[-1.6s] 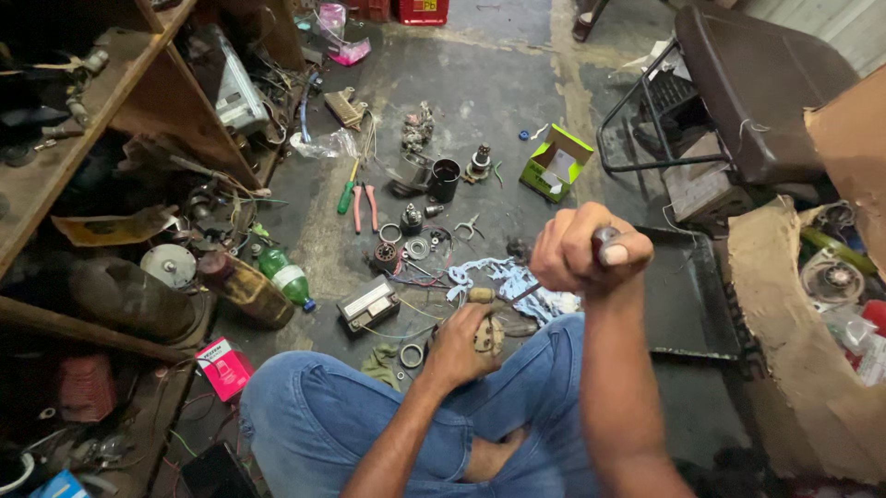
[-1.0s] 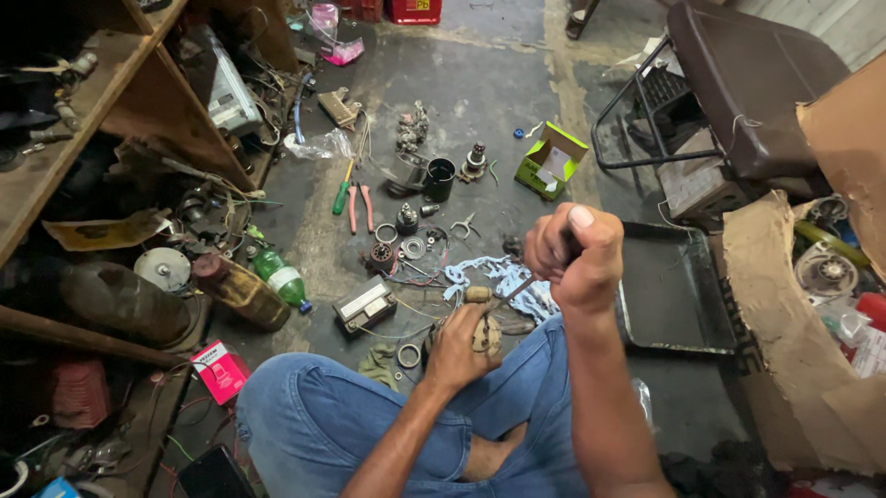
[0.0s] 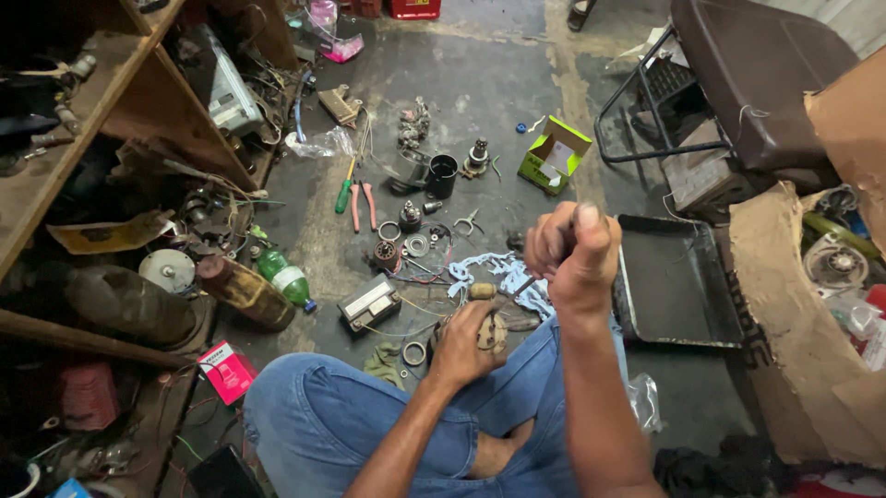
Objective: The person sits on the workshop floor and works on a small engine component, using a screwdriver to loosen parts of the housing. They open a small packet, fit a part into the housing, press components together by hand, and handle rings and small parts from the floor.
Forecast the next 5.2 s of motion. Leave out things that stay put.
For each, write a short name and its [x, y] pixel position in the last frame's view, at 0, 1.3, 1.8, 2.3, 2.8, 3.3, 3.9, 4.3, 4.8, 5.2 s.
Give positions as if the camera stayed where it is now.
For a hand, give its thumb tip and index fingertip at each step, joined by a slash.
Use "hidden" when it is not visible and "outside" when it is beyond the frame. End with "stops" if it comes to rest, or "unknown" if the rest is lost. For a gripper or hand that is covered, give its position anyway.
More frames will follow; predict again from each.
red-handled screwdriver: [547, 267] [628, 331] [607, 340] [604, 339] [616, 322] [618, 341] [625, 354] [618, 347] [559, 317] [538, 333]
left hand: [503, 357]/[495, 304] [495, 370]/[502, 312] [498, 367]/[501, 311] [494, 369]/[499, 311] [506, 376]/[501, 311] [514, 374]/[499, 310] [516, 369]/[502, 311] [515, 370]/[501, 310] [499, 382]/[499, 310] [496, 372]/[497, 307]
right hand: [595, 210]/[564, 256] [809, 325]/[670, 332] [778, 328]/[640, 353] [778, 326]/[638, 348] [778, 315]/[659, 307] [803, 346]/[660, 341] [816, 378]/[668, 361] [807, 359]/[662, 355] [609, 353]/[627, 274] [583, 340]/[607, 305]

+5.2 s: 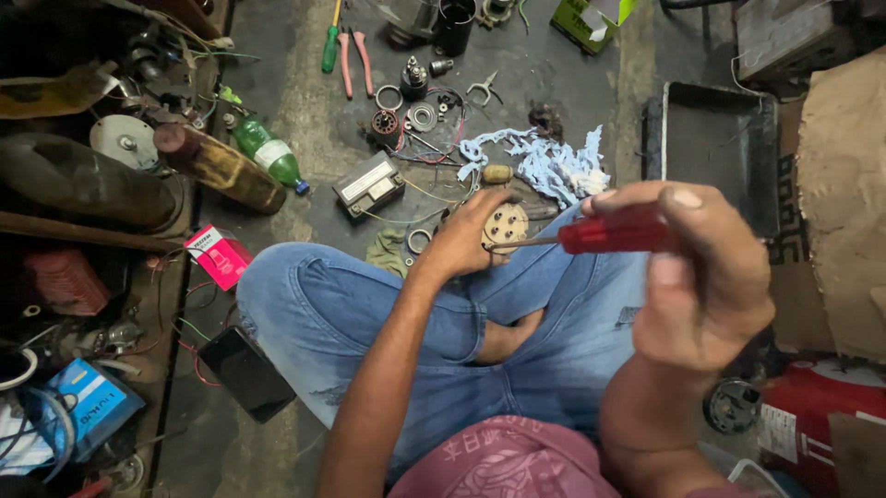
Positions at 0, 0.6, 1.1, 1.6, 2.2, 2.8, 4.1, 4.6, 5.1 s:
red-handled screwdriver: [581, 235] [588, 246] [580, 254] [592, 245] [582, 230] [571, 241] [563, 234] [558, 244] [585, 268]
right hand: [637, 245]/[686, 204] [627, 252]/[660, 231] [599, 246]/[647, 226] [611, 223]/[664, 183] [627, 244]/[639, 181] [592, 235]/[624, 191] [582, 240]/[621, 185] [571, 258]/[609, 205] [638, 324]/[614, 304]

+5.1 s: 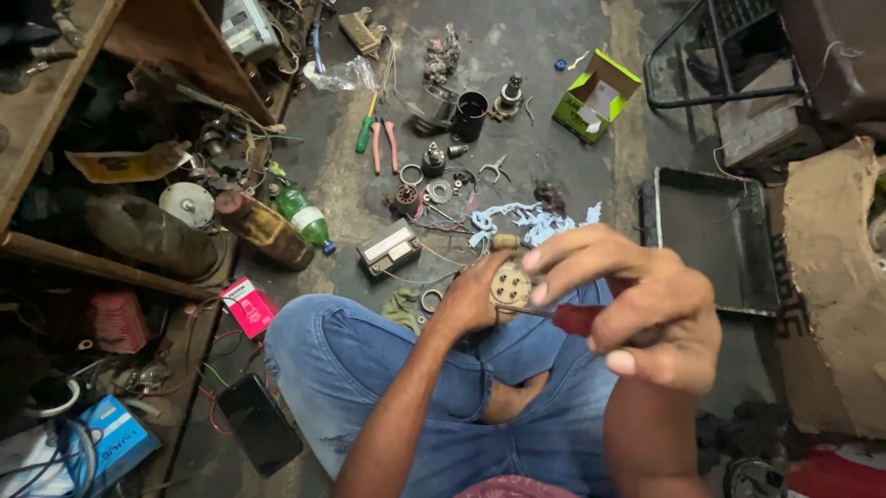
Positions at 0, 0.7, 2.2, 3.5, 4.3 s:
red-handled screwdriver: [570, 318] [573, 302] [568, 289] [563, 283] [588, 284]
right hand: [617, 369]/[596, 351] [633, 306]/[592, 322] [608, 279]/[599, 304] [596, 265]/[589, 301] [665, 263]/[617, 296]

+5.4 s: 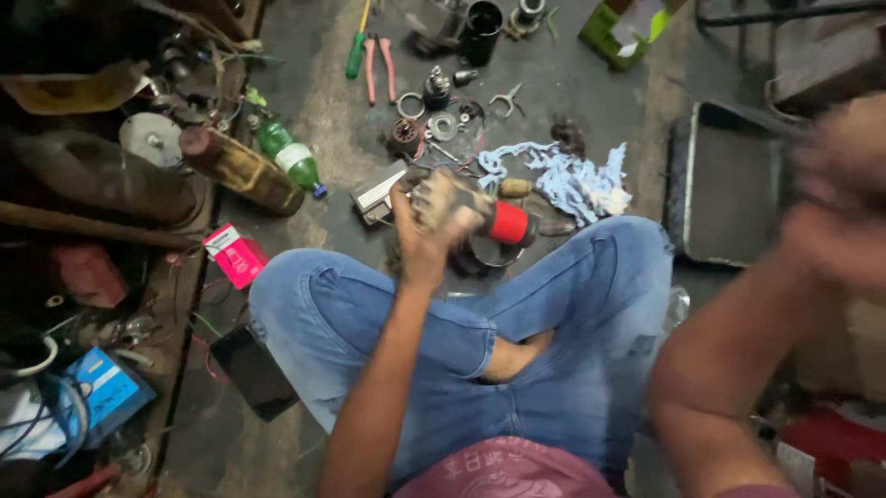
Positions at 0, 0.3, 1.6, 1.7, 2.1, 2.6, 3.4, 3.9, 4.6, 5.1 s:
red and black cylinder with tan cap: [478, 213] [463, 231] [417, 176] [375, 130] [334, 126] [339, 130] [351, 140] stops
silver metal starter housing: [436, 25] [436, 25] [436, 25] [436, 25] [436, 25] [436, 25] [462, 108] [507, 218] stops
left hand: [463, 217]/[429, 178] [415, 197]/[434, 179] [439, 177]/[396, 149] [416, 142]/[352, 105] [365, 121]/[304, 93] [426, 46]/outside [458, 161]/[429, 80] [522, 253]/[480, 209] [525, 254]/[484, 220] [524, 254]/[484, 225]
right hand: [776, 164]/[786, 159] [525, 195]/[536, 185] [498, 238]/[513, 195] [532, 202]/[544, 174] [527, 206]/[531, 202] [526, 227]/[531, 218] [530, 201]/[530, 187] [526, 209]/[521, 184] stops

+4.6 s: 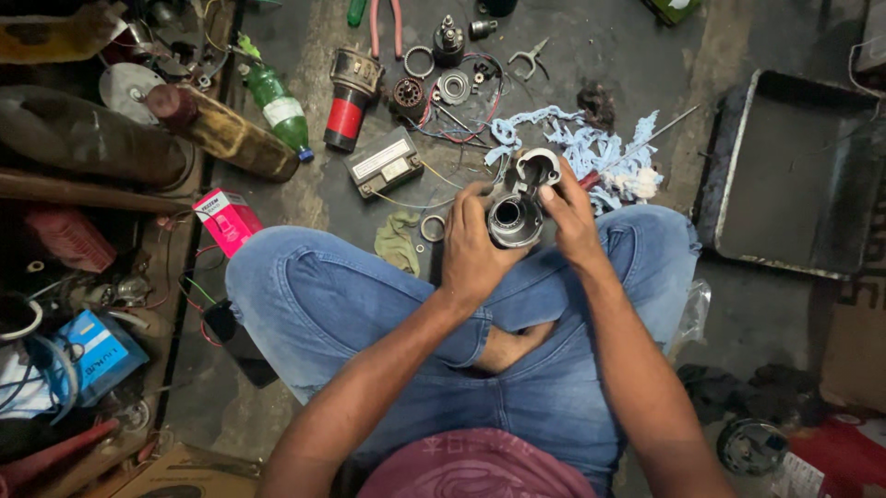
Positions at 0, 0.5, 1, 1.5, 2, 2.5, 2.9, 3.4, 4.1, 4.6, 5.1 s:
yellow and white grease pouch: [55, 33] [55, 33] [55, 33] [55, 33] [55, 33] [55, 33] [55, 33] [55, 33] [15, 34] [202, 83] [405, 135]
left hand: [534, 236]/[491, 196] [533, 236]/[491, 202] [535, 237]/[491, 198] [534, 238]/[488, 194] [546, 223]/[494, 168] [497, 189]/[487, 159] [509, 189]/[498, 189] [524, 193]/[510, 185] [116, 11]/[102, 4] [86, 11]/outside outside
right hand: [546, 191]/[534, 160] [546, 188]/[534, 156] [539, 186]/[529, 164] [541, 187]/[530, 167] [568, 173]/[569, 145] [564, 170]/[557, 151] [560, 172]/[553, 153] [573, 172]/[565, 137] [578, 178]/[572, 150] [596, 169]/[586, 151] [602, 154]/[597, 141]

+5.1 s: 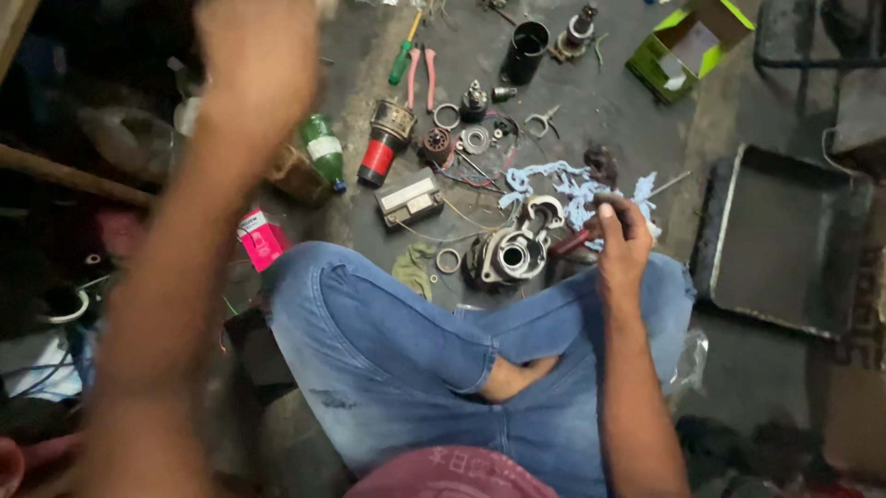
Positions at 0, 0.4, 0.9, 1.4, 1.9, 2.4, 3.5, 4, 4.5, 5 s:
yellow and white grease pouch: [433, 172] [586, 222] [593, 280] [587, 289] [589, 300] [570, 304] [560, 311] [548, 287] [529, 277] [460, 140]
left hand: [274, 30]/outside [561, 217]/[567, 185] [594, 294]/[600, 264] [586, 289]/[591, 267] [590, 291]/[600, 274] [585, 287]/[593, 270] [579, 287]/[583, 273] [569, 267]/[579, 247] [554, 253]/[557, 236] [448, 136]/[444, 118]
right hand: [605, 206]/[601, 195] [595, 261]/[599, 241] [610, 308]/[609, 293] [603, 300]/[608, 280] [614, 302]/[625, 278] [605, 298]/[613, 282] [598, 297]/[604, 279] [590, 271]/[625, 235] [580, 250]/[596, 217] [523, 293]/[538, 249]

